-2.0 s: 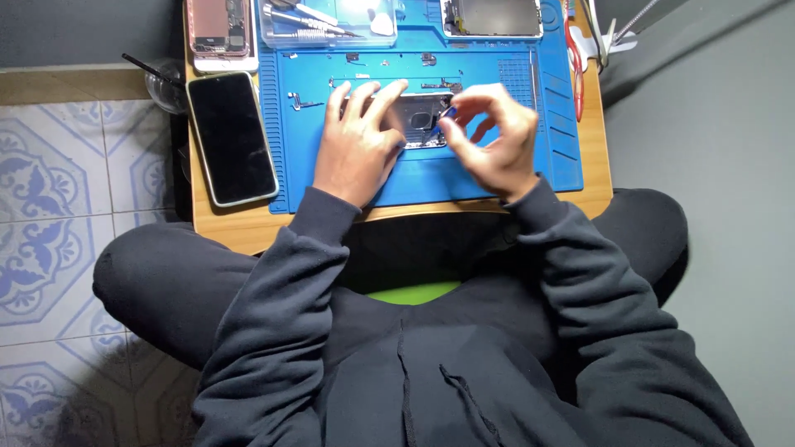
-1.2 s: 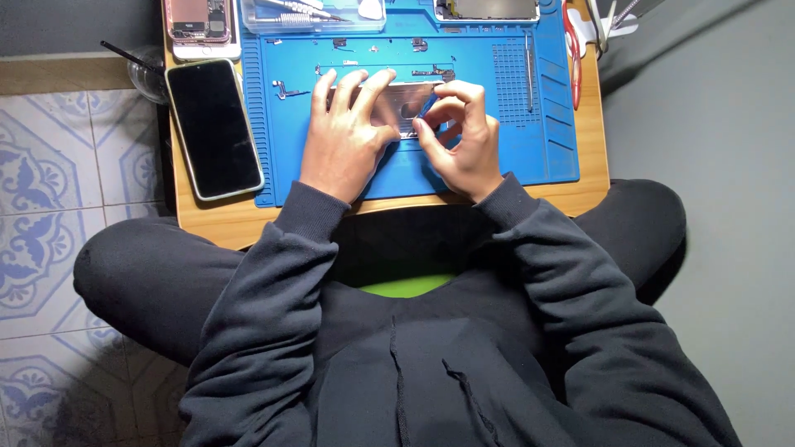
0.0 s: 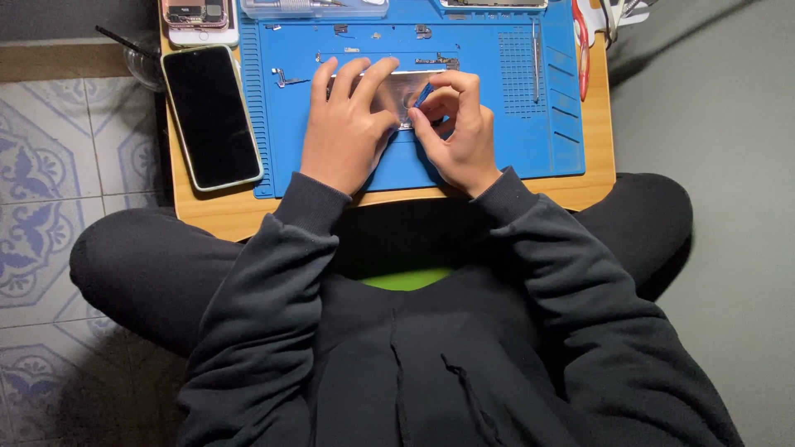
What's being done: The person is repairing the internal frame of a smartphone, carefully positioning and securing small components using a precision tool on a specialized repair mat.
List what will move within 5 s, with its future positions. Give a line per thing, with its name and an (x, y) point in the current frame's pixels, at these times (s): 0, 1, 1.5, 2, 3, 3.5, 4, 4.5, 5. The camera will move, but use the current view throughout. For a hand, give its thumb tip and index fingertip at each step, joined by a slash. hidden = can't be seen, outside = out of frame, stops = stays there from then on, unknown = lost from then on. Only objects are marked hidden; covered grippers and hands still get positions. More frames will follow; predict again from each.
left hand: (389, 112)/(382, 133) (390, 110)/(382, 132) (390, 107)/(384, 128) (391, 110)/(387, 126) stops
right hand: (412, 110)/(433, 85) (410, 112)/(428, 85) (407, 97)/(412, 80) (407, 91)/(406, 80) (403, 79)/(406, 75) (400, 77)/(410, 76) (398, 80)/(411, 78) (406, 80)/(407, 75) (401, 89)/(399, 80)

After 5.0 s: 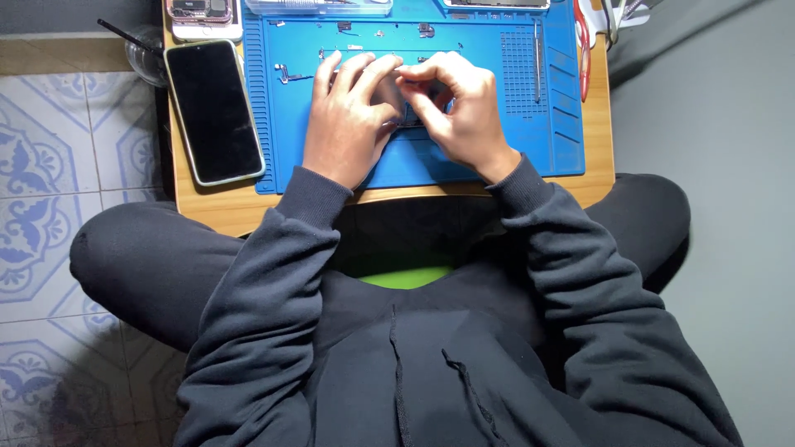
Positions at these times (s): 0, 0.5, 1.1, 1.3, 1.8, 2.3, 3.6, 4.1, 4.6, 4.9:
silver phone back housing: (391, 98) (392, 98) (393, 98) (393, 97) (392, 97) (395, 98) (395, 96) (409, 97) (396, 116) (387, 119)
small blue screwdriver: hidden hidden hidden hidden (506, 100) hidden (469, 102) (501, 104) hidden hidden
left hand: (397, 114)/(393, 123) (397, 115)/(394, 121) (399, 110)/(394, 122) (399, 113)/(392, 121) (394, 127)/(401, 126) (397, 124)/(398, 125) (388, 121)/(406, 104) (399, 124)/(397, 63) (335, 154)/(349, 86) (312, 133)/(351, 84)
right hand: (404, 86)/(402, 76) (411, 77)/(410, 72) (401, 79)/(416, 80) (402, 77)/(414, 74) (521, 60)/(516, 52) (447, 107)/(451, 105) (448, 107)/(455, 115) (472, 88)/(476, 101) (478, 101)/(474, 104) (472, 108)/(485, 120)

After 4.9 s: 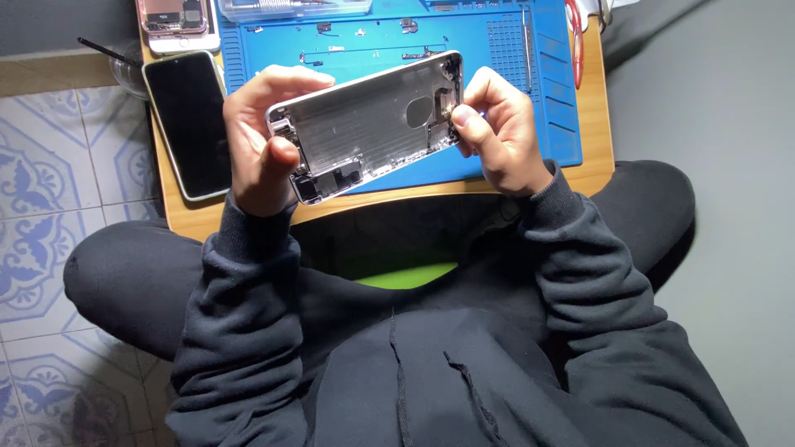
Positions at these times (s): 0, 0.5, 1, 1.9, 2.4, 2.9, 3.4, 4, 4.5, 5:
silver phone back housing: (366, 127) (371, 134) (383, 136) (383, 88) (383, 136) (377, 130) stops
small blue screwdriver: hidden hidden hidden (479, 111) (440, 86) (425, 40) outside outside stops
metal tweezers: (528, 48) (528, 48) (528, 48) (528, 48) (528, 48) (528, 48) (528, 48) (528, 48) (528, 48) (534, 15)
left hand: (282, 152)/(326, 92) (317, 160)/(341, 98) (349, 171)/(359, 108) (420, 151)/(365, 114) (374, 183)/(351, 92) (367, 166)/(339, 109) (368, 162)/(345, 116) (384, 160)/(360, 116) (384, 160)/(363, 114) (379, 156)/(362, 121)
right hand: (455, 108)/(470, 118) (438, 113)/(446, 124) (436, 110)/(442, 122) (434, 109)/(430, 102) (411, 99)/(402, 102) (432, 59)/(411, 46) outside outside outside (522, 43)/(527, 28)

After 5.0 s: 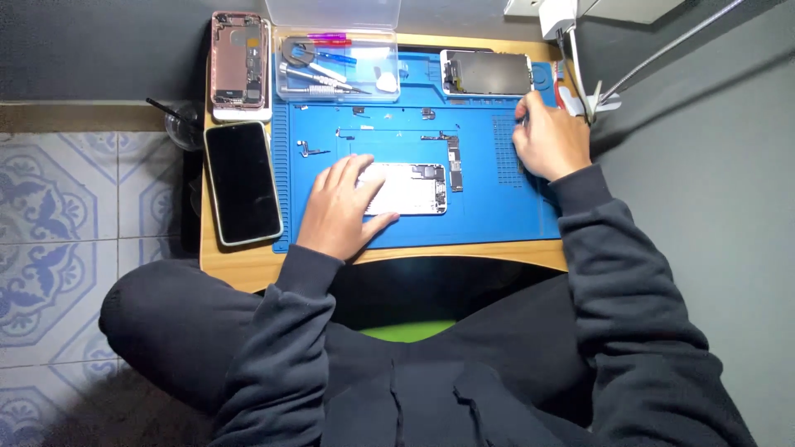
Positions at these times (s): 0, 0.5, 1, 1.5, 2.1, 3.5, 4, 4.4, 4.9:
metal tweezers: (530, 109) (465, 120) (465, 110) (443, 117) (430, 123) (428, 138) (426, 142) stops
right hand: (521, 129)/(525, 118) (476, 117)/(468, 98) (437, 104)/(427, 105) (419, 119)/(418, 131) (411, 124)/(413, 131) (413, 139)/(411, 144) (408, 145)/(406, 147) stops

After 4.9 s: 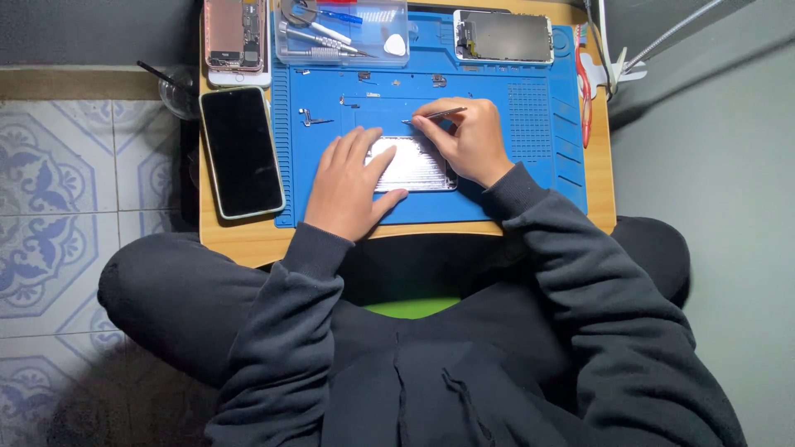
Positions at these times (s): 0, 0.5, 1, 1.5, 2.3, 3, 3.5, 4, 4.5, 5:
right hand: (419, 115)/(415, 118) (425, 111)/(422, 114) (425, 111)/(421, 113) (424, 113)/(420, 117) (410, 128)/(407, 133) stops

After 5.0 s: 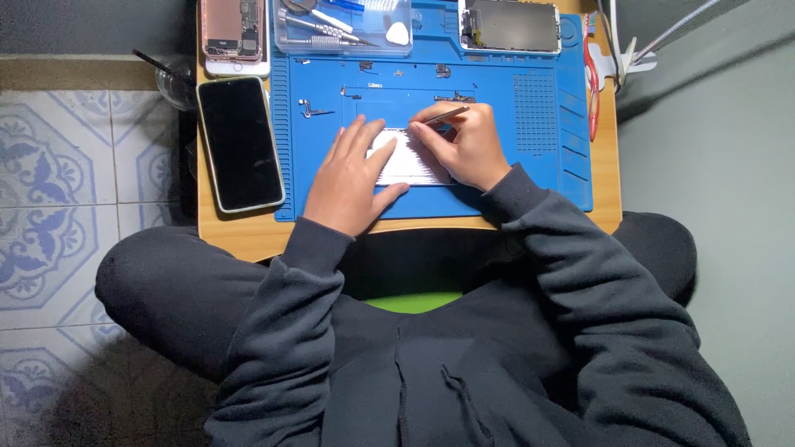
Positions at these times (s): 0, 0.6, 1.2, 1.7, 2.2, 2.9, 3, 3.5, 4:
metal tweezers: (439, 118) (458, 102) (448, 96) (447, 96) (466, 117) (451, 162) (467, 150) (587, 83) (560, 91)
tiny metal bracket: hidden hidden hidden hidden (414, 118) (406, 151) hidden hidden hidden
left hand: (405, 185)/(395, 143) (404, 185)/(394, 141) (405, 187)/(394, 145) (405, 186)/(394, 144) (406, 168)/(392, 133) (396, 147)/(398, 151) (392, 145)/(394, 147) (395, 148)/(394, 148) (402, 153)/(397, 150)
right hand: (412, 122)/(411, 125) (428, 102)/(436, 92) (432, 94)/(430, 94) (431, 94)/(427, 93) (440, 117)/(433, 115) (427, 154)/(421, 155) (437, 144)/(432, 142) (575, 77)/(569, 67) (555, 100)/(558, 83)

